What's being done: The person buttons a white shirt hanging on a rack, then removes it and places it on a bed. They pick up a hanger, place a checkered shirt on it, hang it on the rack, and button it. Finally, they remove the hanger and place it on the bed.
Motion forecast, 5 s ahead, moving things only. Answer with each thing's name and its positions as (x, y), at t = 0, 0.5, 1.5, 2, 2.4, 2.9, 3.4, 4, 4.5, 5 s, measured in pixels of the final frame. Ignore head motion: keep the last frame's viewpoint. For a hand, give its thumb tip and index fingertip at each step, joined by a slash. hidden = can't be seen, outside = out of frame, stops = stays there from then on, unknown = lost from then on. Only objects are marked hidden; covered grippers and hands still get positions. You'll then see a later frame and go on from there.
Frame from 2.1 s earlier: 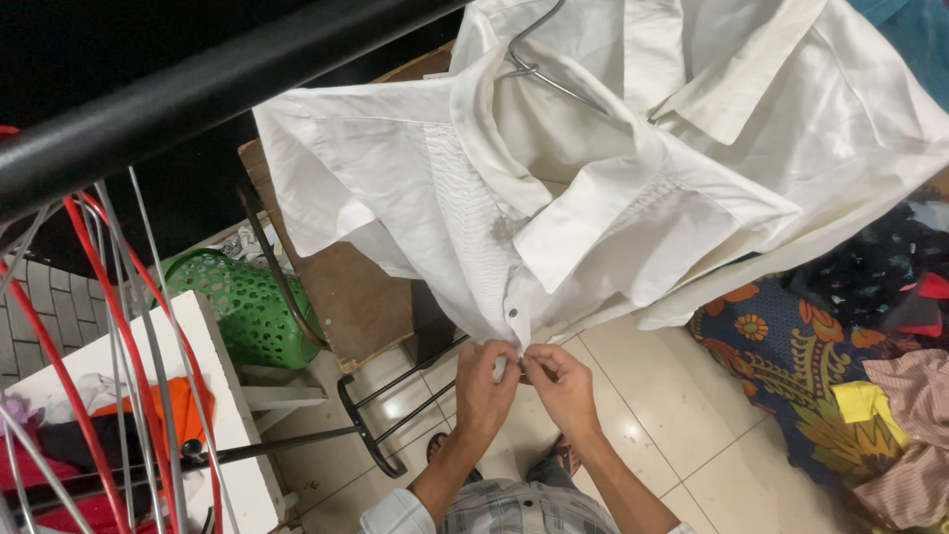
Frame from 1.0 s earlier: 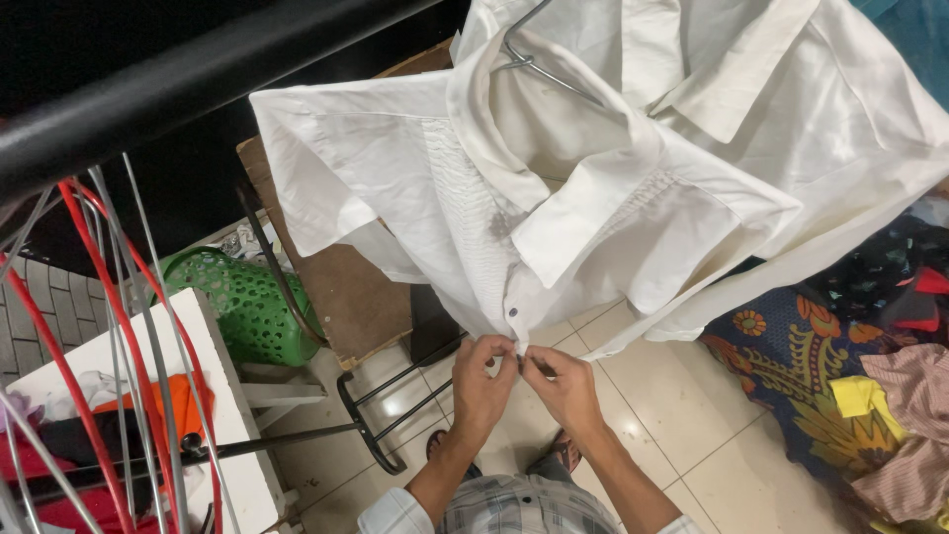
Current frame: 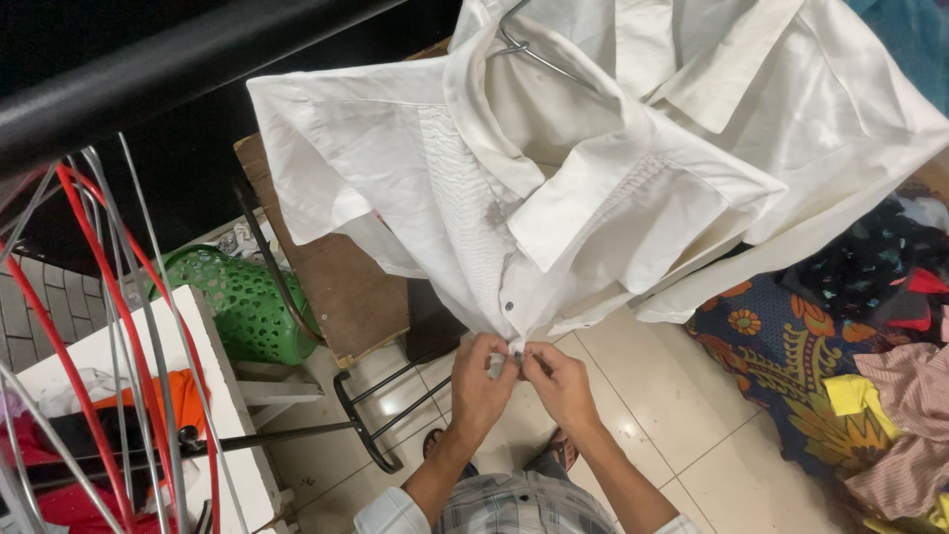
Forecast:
white short-sleeved shirt with dark buttons: (516, 190) (514, 194) (526, 197) (545, 198) (535, 197) (530, 193) (515, 191) (524, 193) (523, 194) (510, 191)
right hand: (526, 358)/(520, 354) (525, 358)/(521, 356) (521, 363)/(521, 359) (535, 355)/(531, 338) (533, 355)/(532, 346) (538, 344)/(526, 357) (520, 362)/(515, 366) (536, 346)/(527, 353) (523, 365)/(526, 350) (522, 370)/(516, 375)

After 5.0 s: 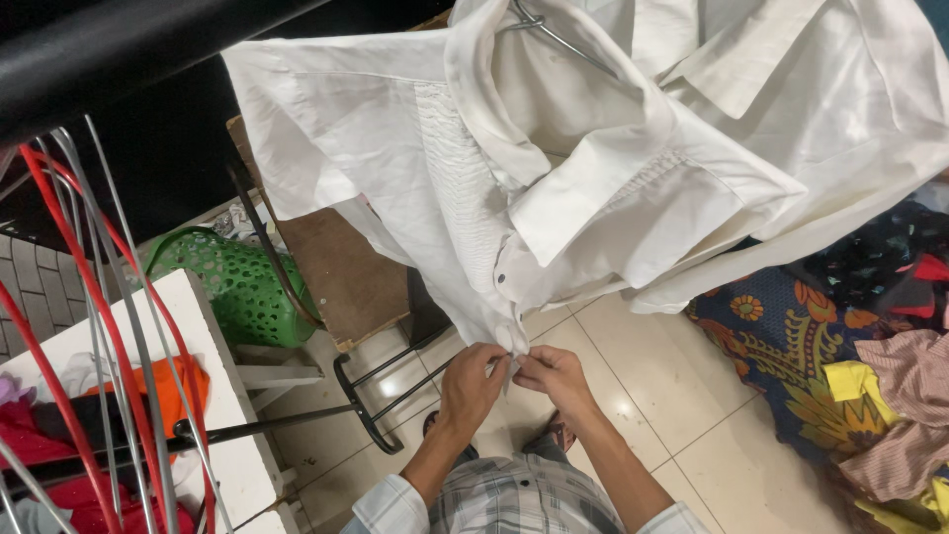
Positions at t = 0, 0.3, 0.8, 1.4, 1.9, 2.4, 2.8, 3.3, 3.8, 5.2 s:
white short-sleeved shirt with dark buttons: (513, 175) (514, 176) (522, 175) (521, 176) (516, 178) (515, 175) (510, 176) (507, 178) (509, 179) (499, 274)
left hand: (507, 359)/(502, 355) (508, 363)/(503, 356) (510, 361)/(506, 360) (507, 359)/(504, 357) (506, 359)/(506, 357) (506, 354)/(501, 354) (506, 351)/(501, 347) (507, 353)/(507, 350) (508, 352)/(505, 347) (290, 158)/(284, 125)
right hand: (523, 358)/(517, 362) (523, 356)/(520, 363) (528, 351)/(518, 360) (526, 352)/(518, 363) (517, 363)/(516, 361) (519, 360)/(513, 353) (520, 354)/(517, 346) (519, 357)/(518, 349) (520, 356)/(518, 345) (633, 281)/(704, 218)

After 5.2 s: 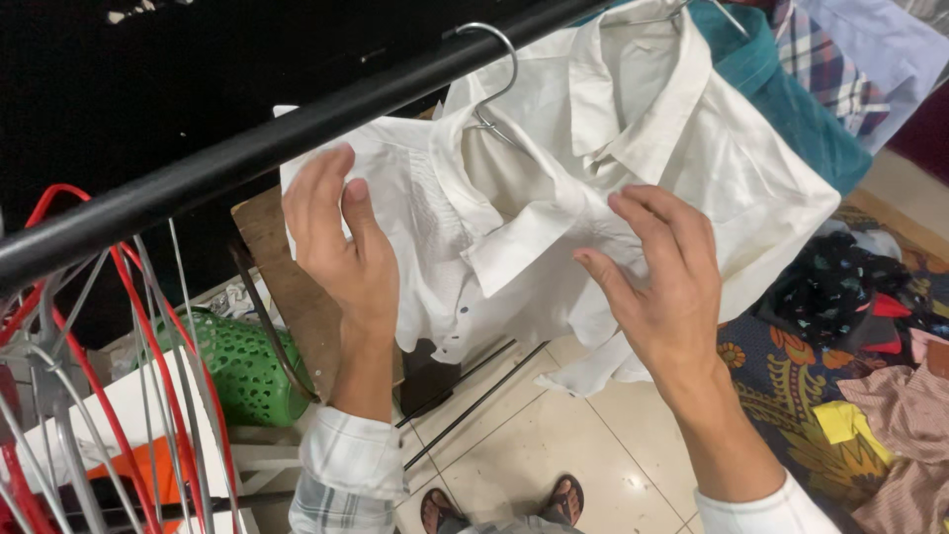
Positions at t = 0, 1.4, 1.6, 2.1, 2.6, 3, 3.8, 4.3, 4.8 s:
white short-sleeved shirt with dark buttons: (497, 252) (494, 274) (492, 279) (493, 283) (495, 292) (491, 270) (490, 283) stops
left hand: (357, 177)/(355, 155) (367, 163)/(324, 110) (371, 157)/(328, 111) (366, 187)/(349, 137) (408, 232)/(383, 167) (436, 265)/(406, 189) (362, 209)/(386, 185) (396, 195)/(397, 162) (407, 161)/(403, 107)
right hand: (589, 259)/(625, 205) (684, 113)/(676, 80) (682, 109)/(680, 48) (642, 128)/(630, 101) (613, 191)/(616, 163) (578, 239)/(616, 183) (617, 206)/(574, 213) (605, 208)/(618, 200) (630, 218)/(643, 182)

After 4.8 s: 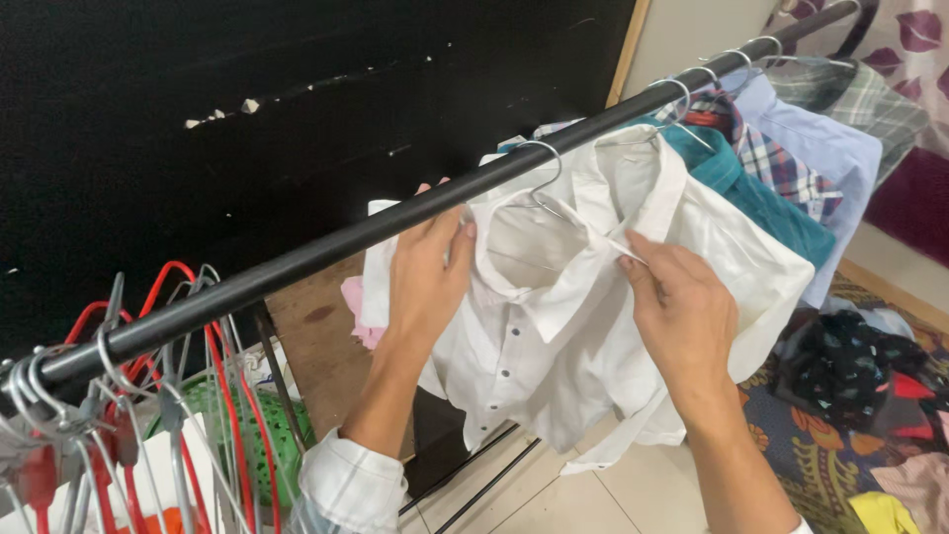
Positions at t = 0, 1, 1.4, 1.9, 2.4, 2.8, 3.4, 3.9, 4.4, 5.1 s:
white short-sleeved shirt with dark buttons: (522, 326) (513, 301) (513, 301) (513, 301) hidden hidden hidden hidden hidden hidden
silver wire hanger: hidden (370, 272) (501, 386) (675, 480) (855, 482) (868, 416) (839, 409) (846, 420) (875, 415) outside
red-brown checkered shirt: (916, 490) (916, 490) (916, 490) (916, 490) (916, 490) (916, 490) (916, 490) (913, 510) outside outside
left hand: (466, 230)/(463, 196) (446, 338)/(438, 310) (458, 385)/(472, 368) (659, 478)/(665, 480) (813, 439)/(828, 451) (861, 420)/(867, 430) (838, 412)/(835, 417) (845, 417)/(842, 423) (884, 424)/(868, 429) outside/(948, 383)
right hand: (628, 261)/(634, 237) (404, 383)/(385, 344) (569, 447)/(560, 423) outside (829, 527)/(820, 510) (852, 473)/(838, 469) (894, 503)/(885, 508) outside (898, 465)/(888, 451) outside

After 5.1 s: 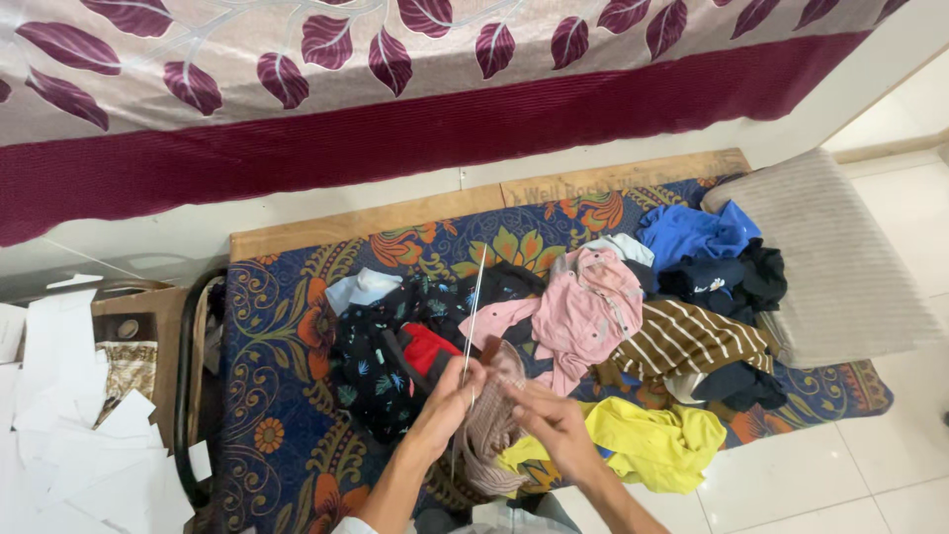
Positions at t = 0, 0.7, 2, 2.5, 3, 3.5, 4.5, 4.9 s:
silver wire hanger: (467, 356) (412, 257) (480, 273) (445, 276) (464, 268) (436, 270) (589, 483) (536, 391)
red-brown checkered shirt: (492, 415) (501, 379) (562, 350) (515, 337) (513, 354) (563, 375) (576, 383) (551, 374)
left hand: (483, 377)/(484, 379) (433, 284)/(440, 273) (480, 301)/(477, 281) (497, 283)/(496, 254) (499, 290)/(508, 264) (434, 293)/(451, 284) (527, 469)/(564, 462) (491, 401)/(509, 393)
right hand: (518, 416)/(504, 392) (571, 344)/(558, 319) (642, 317)/(646, 271) (559, 339)/(570, 316) (558, 330)/(555, 310) (611, 279)/(603, 274) (630, 343)/(626, 325) (644, 336)/(653, 318)

